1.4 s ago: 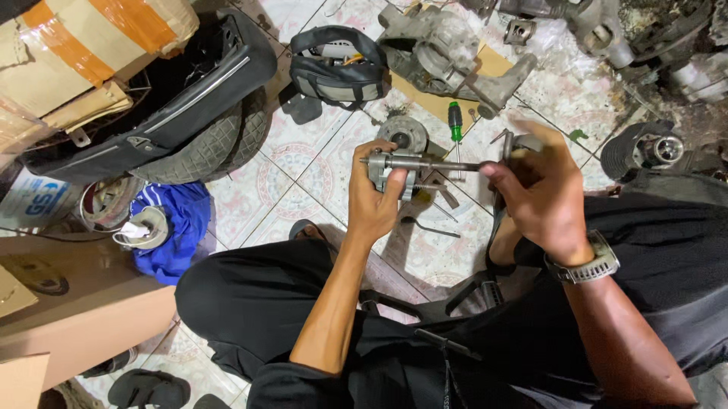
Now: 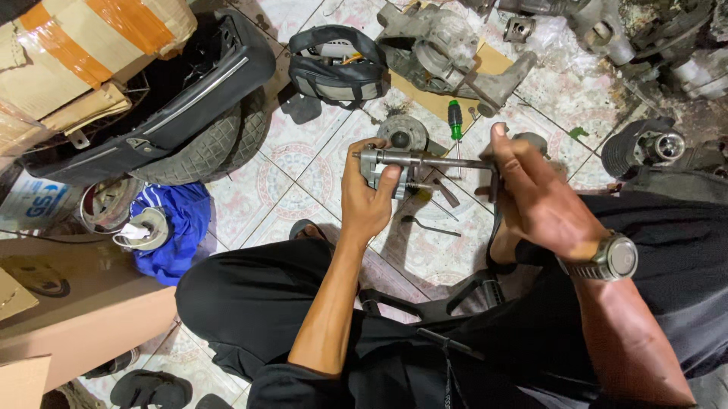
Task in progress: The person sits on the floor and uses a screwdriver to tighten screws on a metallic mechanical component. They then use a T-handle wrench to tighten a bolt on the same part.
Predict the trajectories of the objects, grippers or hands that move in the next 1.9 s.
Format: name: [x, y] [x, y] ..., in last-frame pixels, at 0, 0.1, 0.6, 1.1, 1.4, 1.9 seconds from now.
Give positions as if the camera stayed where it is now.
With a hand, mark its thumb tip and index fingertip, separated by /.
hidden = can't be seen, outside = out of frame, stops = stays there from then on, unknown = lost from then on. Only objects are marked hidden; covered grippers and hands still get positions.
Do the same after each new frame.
left hand: [397, 166]/[382, 148] [398, 165]/[383, 149] [417, 181]/[391, 156] [392, 169]/[377, 143] [416, 183]/[388, 156] [409, 175]/[386, 154]
right hand: [496, 183]/[493, 128] [494, 179]/[488, 140] [500, 155]/[490, 203] [496, 179]/[486, 148] [500, 156]/[500, 208] [493, 185]/[488, 158]

